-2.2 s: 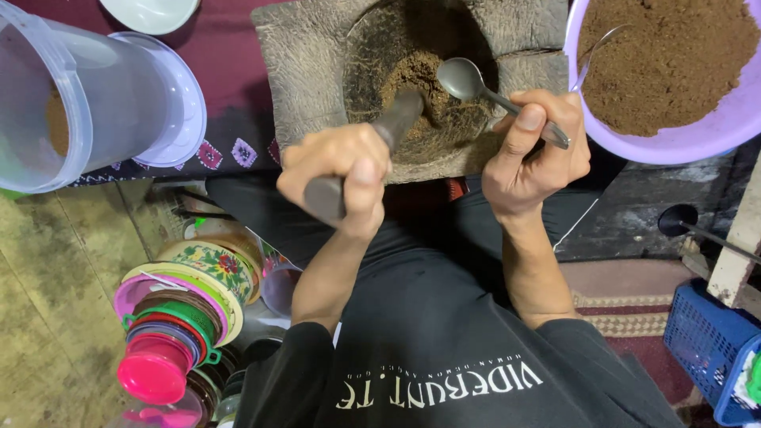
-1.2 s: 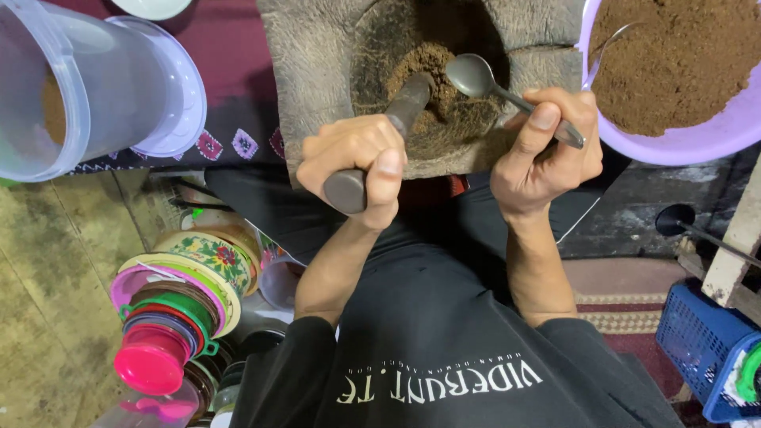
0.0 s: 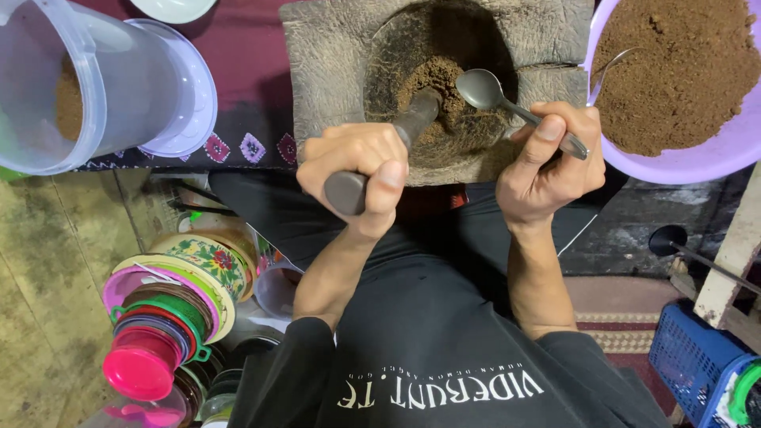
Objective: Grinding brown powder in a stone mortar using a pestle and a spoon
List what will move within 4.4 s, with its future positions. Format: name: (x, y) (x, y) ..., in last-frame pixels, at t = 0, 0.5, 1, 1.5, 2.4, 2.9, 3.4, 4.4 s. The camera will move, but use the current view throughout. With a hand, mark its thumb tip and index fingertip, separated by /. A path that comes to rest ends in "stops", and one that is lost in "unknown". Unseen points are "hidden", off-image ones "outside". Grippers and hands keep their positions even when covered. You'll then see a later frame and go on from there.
dark cylindrical pestle: (398, 134) (420, 131) (418, 154) (410, 137) (396, 127) (391, 140) (390, 129) (375, 149)
left hand: (409, 155)/(388, 191) (445, 162)/(413, 195) (426, 216)/(404, 233) (432, 171)/(408, 200) (389, 137)/(381, 180) (395, 173)/(378, 208) (363, 134)/(363, 178) (367, 145)/(363, 189)

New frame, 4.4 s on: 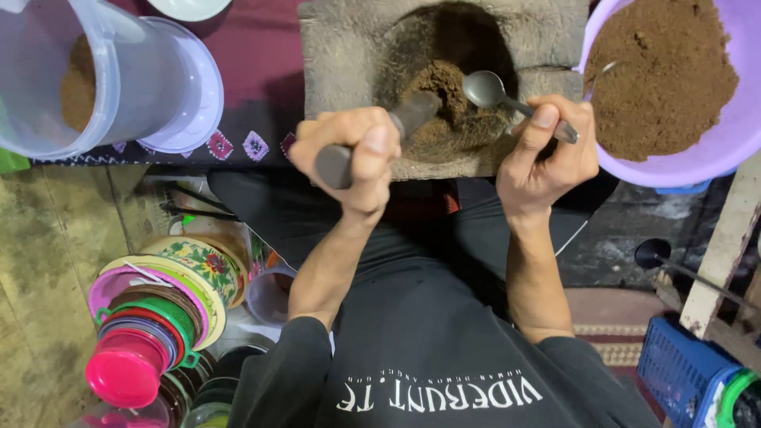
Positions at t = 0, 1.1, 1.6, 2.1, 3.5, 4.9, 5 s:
dark cylindrical pestle: (394, 125) (355, 115) (359, 113) (354, 113) (354, 113) (345, 116) (339, 120)
metal spoon: (518, 107) (516, 107) (515, 110) (521, 104) (528, 114) (580, 122) (558, 122)
left hand: (387, 118)/(379, 166) (229, 86)/(250, 133) (241, 79)/(260, 123) (242, 77)/(259, 121) (237, 78)/(254, 120) (231, 87)/(250, 128) (223, 94)/(243, 135)
right hand: (552, 106)/(529, 102) (550, 110)/(528, 104) (548, 112)/(530, 105) (567, 121)/(542, 107) (569, 101)/(544, 117) (631, 130)/(610, 124) (605, 130)/(583, 123)

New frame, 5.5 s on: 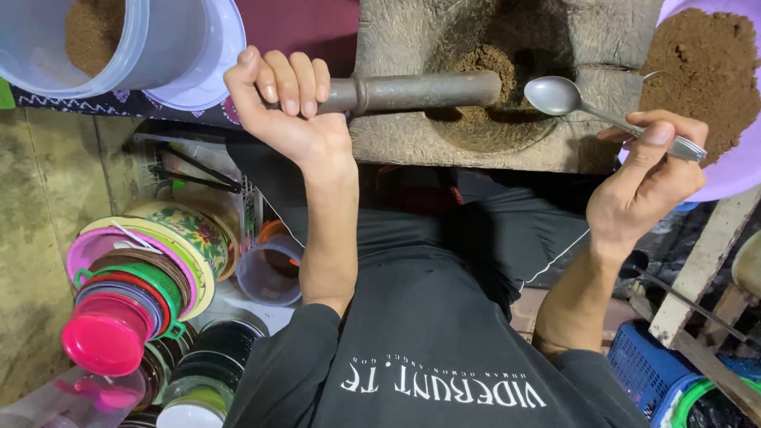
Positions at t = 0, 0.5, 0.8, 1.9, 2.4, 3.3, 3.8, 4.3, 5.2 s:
dark cylindrical pestle: (380, 94) (384, 89) (389, 91) (395, 95) (389, 90) (392, 90) (391, 99) (392, 103) (399, 99)
metal spoon: (609, 119) (602, 116) (591, 118) (565, 112) (588, 94) (575, 110) (591, 115) (582, 124) (602, 125)
left hand: (258, 58)/(271, 99) (259, 54)/(271, 95) (259, 54)/(275, 96) (258, 61)/(273, 97) (257, 57)/(271, 97) (249, 46)/(268, 97) (251, 51)/(266, 101) (252, 53)/(271, 104) (255, 65)/(277, 104)
right hand: (668, 128)/(630, 125) (659, 124)/(627, 120) (640, 120)/(607, 118) (609, 101)/(575, 109) (642, 92)/(602, 94) (633, 72)/(594, 94) (640, 90)/(605, 106) (641, 103)/(597, 118) (654, 111)/(611, 117)

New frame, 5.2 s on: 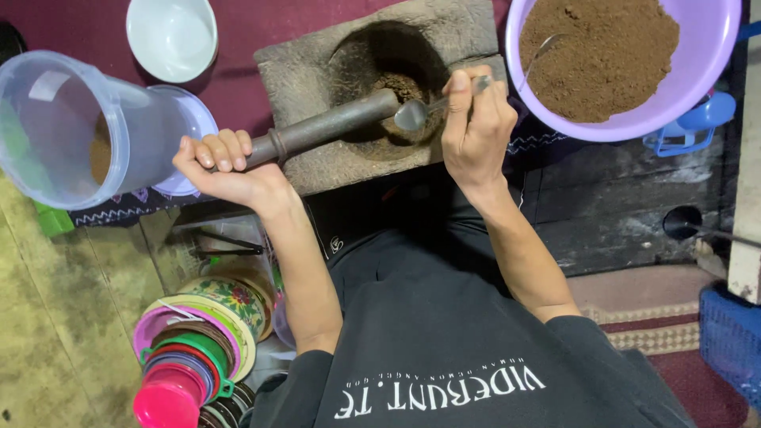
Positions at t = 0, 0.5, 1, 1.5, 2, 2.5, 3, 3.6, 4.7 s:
dark cylindrical pestle: (306, 134) (303, 133) (303, 133) (283, 127) (277, 128) (276, 129) (276, 129) (273, 131) (284, 121)
metal spoon: (441, 102) (447, 96) (440, 90) (414, 91) (396, 116) (398, 97) (396, 106) (414, 100) (382, 125)
left hand: (185, 144)/(208, 166) (184, 145)/(208, 165) (163, 148)/(206, 164) (153, 174)/(204, 179) (151, 177)/(204, 178) (151, 179)/(203, 176) (149, 177)/(204, 176) (147, 181)/(200, 178) (154, 171)/(207, 175)
right hand: (464, 79)/(452, 94) (470, 75)/(459, 91) (418, 85)/(417, 80) (405, 94)/(397, 88) (388, 125)/(389, 118) (387, 101)/(384, 92) (388, 113)/(388, 105) (396, 108)/(398, 102) (381, 122)/(392, 128)

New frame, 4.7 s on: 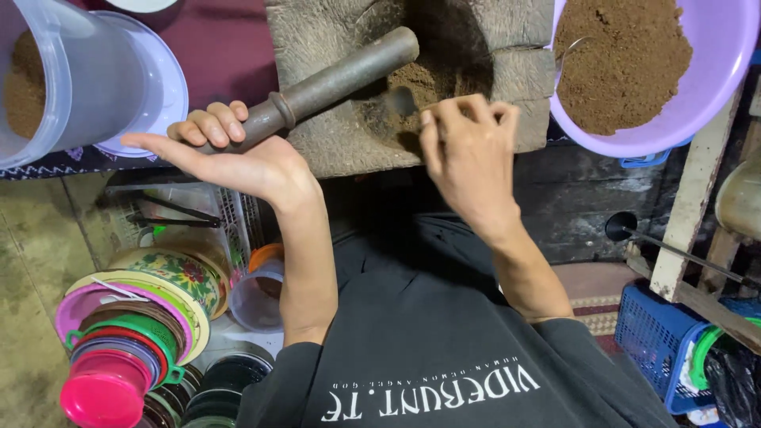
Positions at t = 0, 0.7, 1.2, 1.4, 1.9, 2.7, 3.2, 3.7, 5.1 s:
dark cylindrical pestle: (309, 97) (309, 78) (310, 72) (305, 76) (304, 90) (330, 105) (445, 105) (477, 106) (466, 119)
metal spoon: (423, 119) (415, 119) (452, 96) (450, 95) (467, 77) (575, 48) (582, 54) (584, 63) (581, 77)
left hand: (132, 146)/(202, 155) (129, 129)/(205, 137) (126, 126)/(202, 129) (123, 131)/(201, 134) (125, 142)/(199, 147) (168, 100)/(241, 129) (498, 69)/(465, 132) (506, 65)/(471, 122) (525, 92)/(467, 148)
right hand: (425, 116)/(432, 123) (430, 116)/(423, 120) (458, 105)/(457, 98) (444, 96)/(446, 89) (457, 81)/(460, 71) (666, 79)/(619, 63) (647, 113)/(616, 81) (653, 115)/(606, 88) (646, 122)/(590, 96)

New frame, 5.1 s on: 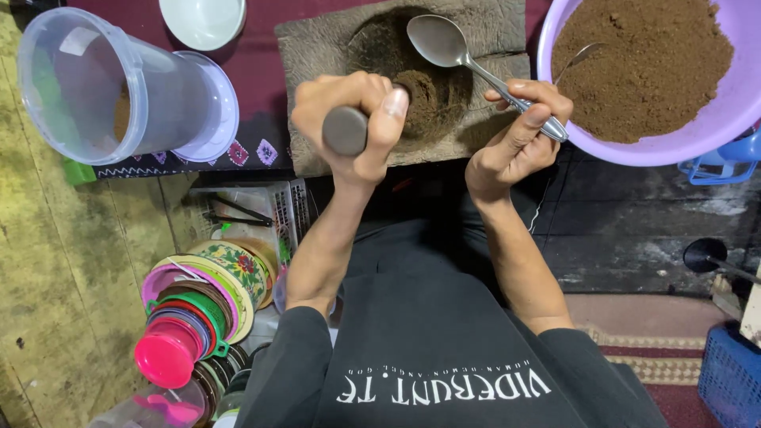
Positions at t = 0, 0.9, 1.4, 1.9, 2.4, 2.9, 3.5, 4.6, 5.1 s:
dark cylindrical pestle: (366, 114) (384, 105) (369, 111) (388, 114) (390, 109) (375, 111) (378, 122) (363, 118) (330, 133)
metal spoon: (489, 78) (486, 77) (486, 84) (487, 84) (487, 79) (481, 84) (480, 89) (475, 88) (441, 71)
left hand: (406, 91)/(378, 139) (420, 80)/(409, 119) (394, 84)/(376, 128) (411, 93)/(405, 126) (390, 79)/(391, 128) (393, 92)/(370, 138) (384, 104)/(372, 146) (377, 95)/(372, 135) (312, 140)/(309, 153)
right hand: (545, 115)/(507, 95) (542, 107)/(513, 94) (538, 112)/(509, 96) (540, 113)/(511, 97) (544, 110)/(511, 92) (536, 113)/(501, 98) (535, 116)/(503, 99) (526, 112)/(503, 102) (461, 77)/(453, 66)

